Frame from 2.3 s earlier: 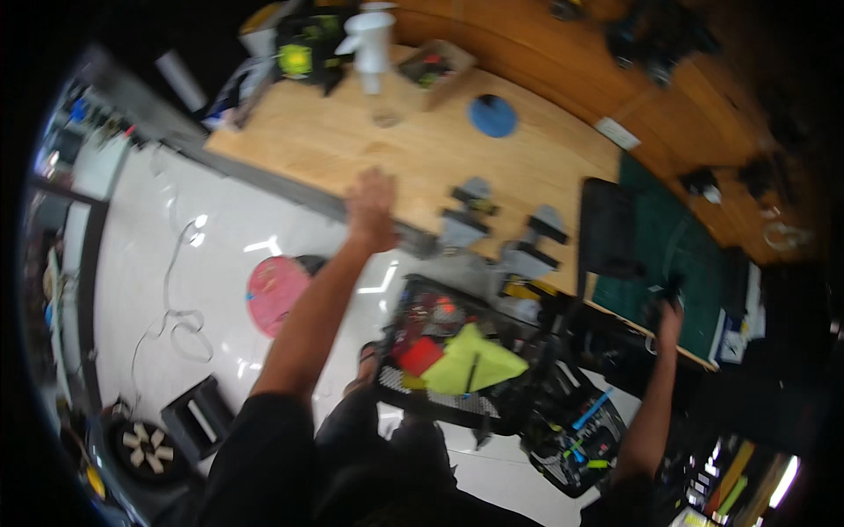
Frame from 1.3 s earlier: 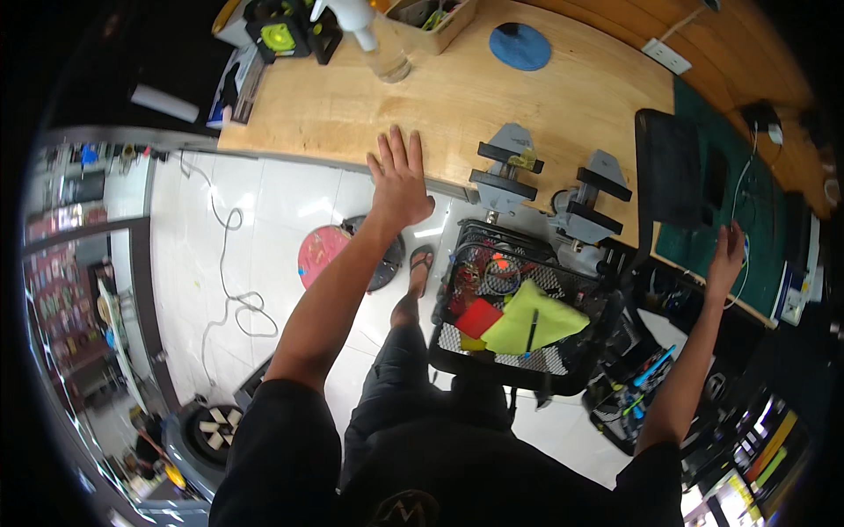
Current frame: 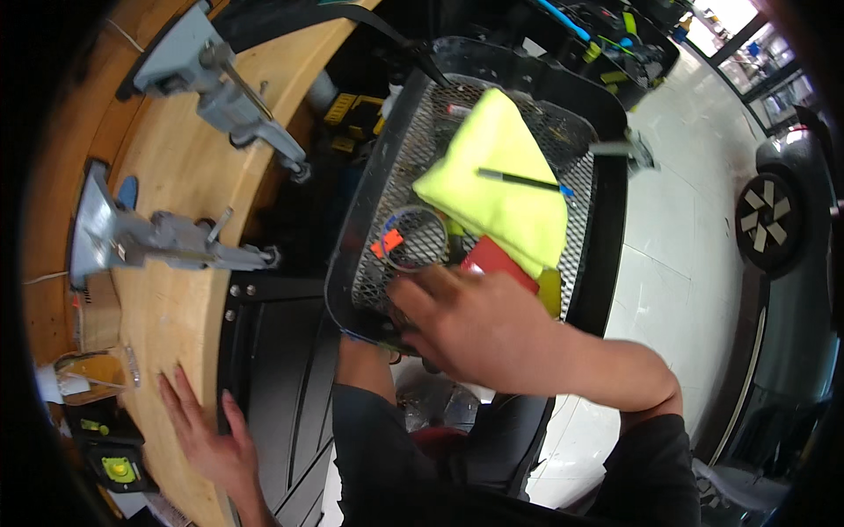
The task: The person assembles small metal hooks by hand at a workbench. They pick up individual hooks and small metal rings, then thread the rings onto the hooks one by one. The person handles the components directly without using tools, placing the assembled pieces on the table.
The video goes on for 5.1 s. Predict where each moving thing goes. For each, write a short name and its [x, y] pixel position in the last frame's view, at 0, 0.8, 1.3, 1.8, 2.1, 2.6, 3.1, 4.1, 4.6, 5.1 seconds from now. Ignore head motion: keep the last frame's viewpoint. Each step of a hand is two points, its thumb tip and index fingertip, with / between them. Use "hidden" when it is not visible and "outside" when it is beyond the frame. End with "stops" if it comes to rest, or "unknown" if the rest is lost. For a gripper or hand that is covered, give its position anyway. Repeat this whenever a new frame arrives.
translucent yellow plastic jar: [404, 306] [215, 420] [147, 459] [147, 429] [141, 434] [122, 429] [124, 294] stops
slim utility knife with blue tip: [525, 180] [525, 180] [525, 180] [525, 180] [525, 180] [525, 180] [525, 180] [511, 165] [430, 302] [337, 452]
left hand: [216, 396]/[174, 366] [232, 403]/[207, 347] [176, 457]/[147, 408] [159, 448]/[138, 410] [146, 444]/[118, 415] [118, 434]/[99, 392] [140, 418]/[124, 384] [135, 424]/[130, 424] [160, 428]/[159, 426] [152, 411]/[149, 406]
right hand: [419, 335]/[409, 297] [161, 359]/[190, 277] [128, 440]/[136, 401] [152, 427]/[140, 388] [178, 428]/[145, 395] [146, 430]/[108, 376] [129, 291]/[96, 222] [527, 185]/[521, 151] [560, 180]/[549, 160] [370, 482]/[375, 484]

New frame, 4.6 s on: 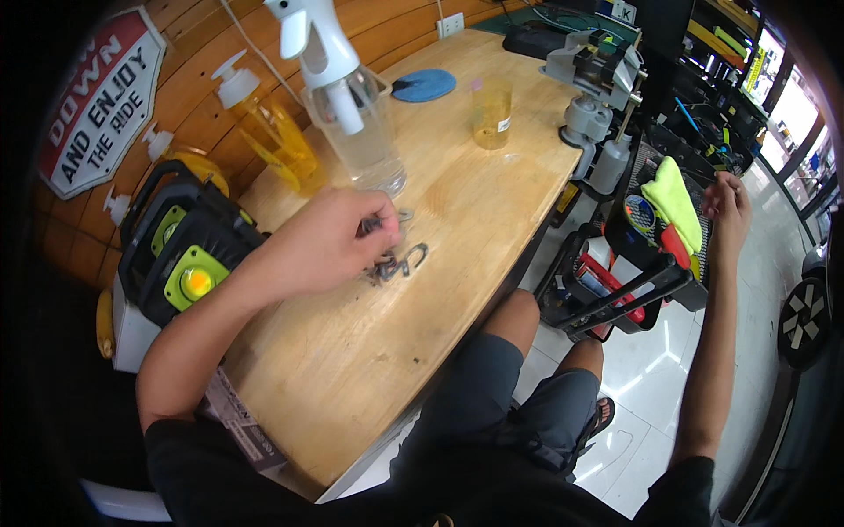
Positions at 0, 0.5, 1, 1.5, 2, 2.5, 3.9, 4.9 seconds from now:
slim utility knife with blue tip: [652, 247] [591, 330] [607, 367] [566, 373] [553, 379] [570, 356] [631, 350] [624, 369]
small curved metal hook piece: [417, 254] [417, 254] [417, 254] [421, 242] [426, 233] [513, 262] [587, 324] [578, 317]
left hand: [396, 240]/[389, 240] [391, 221]/[387, 217] [378, 263]/[384, 241] [412, 245]/[407, 231] [418, 235]/[417, 222] [516, 250]/[520, 247] [577, 320]/[583, 307] [574, 312]/[590, 298]
right hand: [725, 181]/[719, 177] [609, 365]/[614, 366] [621, 398]/[614, 401] [574, 405]/[575, 369] [561, 417]/[550, 384] [579, 391]/[563, 364] [616, 365]/[625, 342] [628, 386]/[626, 373]

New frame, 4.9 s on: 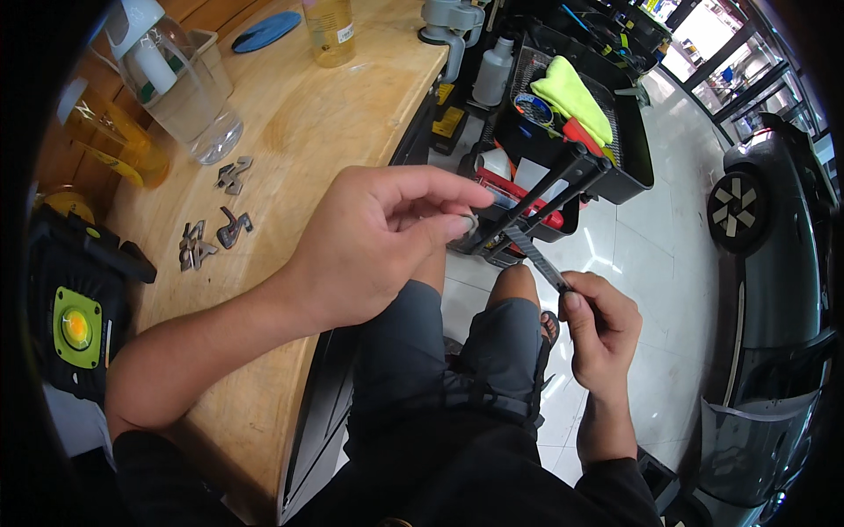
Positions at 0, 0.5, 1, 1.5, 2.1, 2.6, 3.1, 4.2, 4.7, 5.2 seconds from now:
slim utility knife with blue tip: [554, 277] [464, 207] [444, 156] [443, 152] [443, 151] [441, 157] [439, 157] [450, 145] stops
small curved metal hook piece: [471, 223] [375, 126] [369, 123] [371, 120] stops
left hand: [463, 217]/[481, 196] [360, 127]/[360, 119] [356, 122]/[356, 112] [359, 118]/[360, 111] [355, 120]/[359, 110] [357, 120]/[359, 109] [360, 119]/[363, 108] stops
right hand: [566, 296]/[557, 282] [486, 234]/[478, 227] [474, 177]/[470, 169] [468, 174]/[466, 163] [467, 174]/[462, 160] [467, 183]/[461, 167] [468, 183]/[463, 171] [472, 164]/[475, 159] stops

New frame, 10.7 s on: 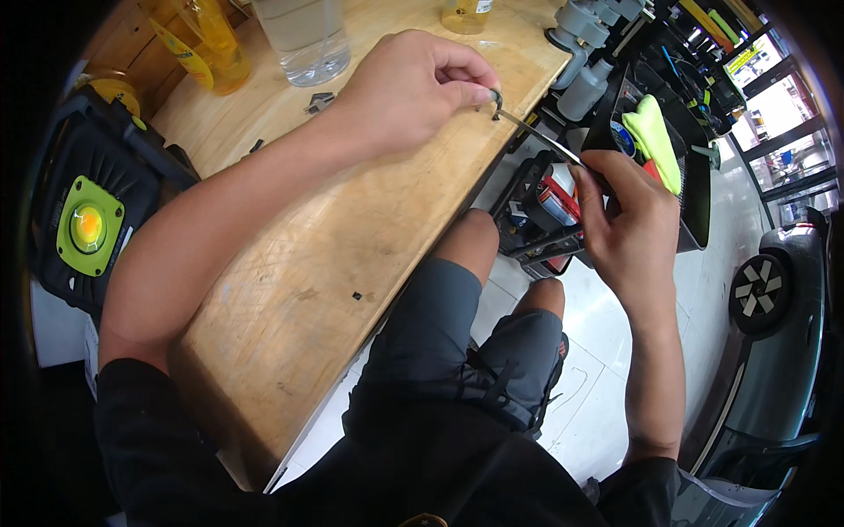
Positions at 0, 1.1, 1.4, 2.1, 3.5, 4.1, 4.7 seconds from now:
slim utility knife with blue tip: [563, 152] [561, 153] [560, 157] [572, 174] [456, 57] stops
small curved metal hook piece: [497, 101] [497, 99] [498, 100] [498, 101] [527, 115] [578, 171] [591, 185]
left hand: [485, 95]/[486, 86] [484, 96]/[484, 84] [485, 95]/[485, 84] [486, 95]/[482, 83] [509, 80]/[511, 74] [578, 184]/[596, 160] [588, 196]/[592, 156]
right hand: [587, 172]/[589, 161] [579, 174]/[581, 166] [579, 179]/[581, 172] [581, 186]/[585, 181] [540, 116]/[525, 139] [607, 191]/[586, 184] [604, 210]/[608, 184]

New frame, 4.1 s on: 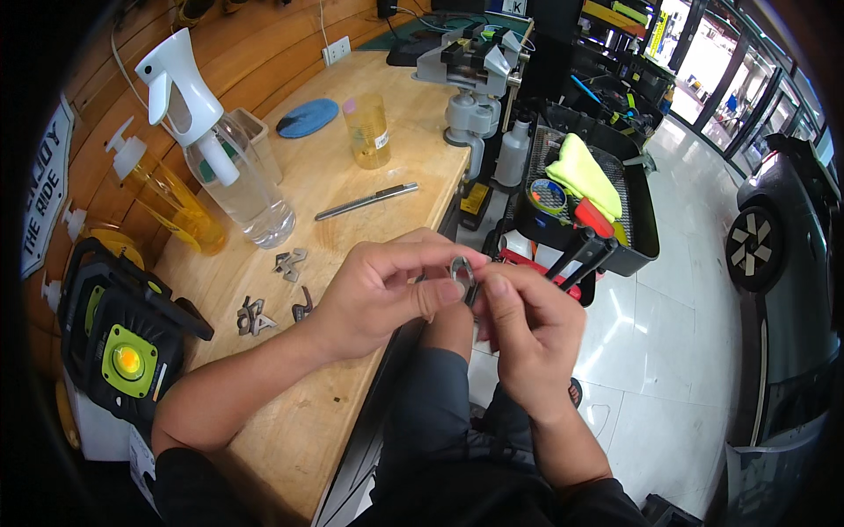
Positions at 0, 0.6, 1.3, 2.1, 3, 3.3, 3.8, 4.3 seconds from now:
small curved metal hook piece: [463, 274] [474, 282] [488, 312] [492, 328] [468, 278] [429, 219] [334, 236] [315, 268]
left hand: [458, 288]/[479, 256] [468, 294]/[473, 256] [483, 339]/[491, 273] [480, 328]/[491, 275] [448, 270]/[465, 257] [406, 205]/[427, 202] [301, 239]/[314, 214] [290, 270]/[314, 252]
right hand: [491, 280]/[477, 279] [490, 297]/[490, 274] [494, 318]/[498, 303] [507, 331]/[509, 325] [486, 277]/[457, 277] [442, 220]/[417, 218] [362, 233]/[334, 236] [335, 258]/[312, 267]

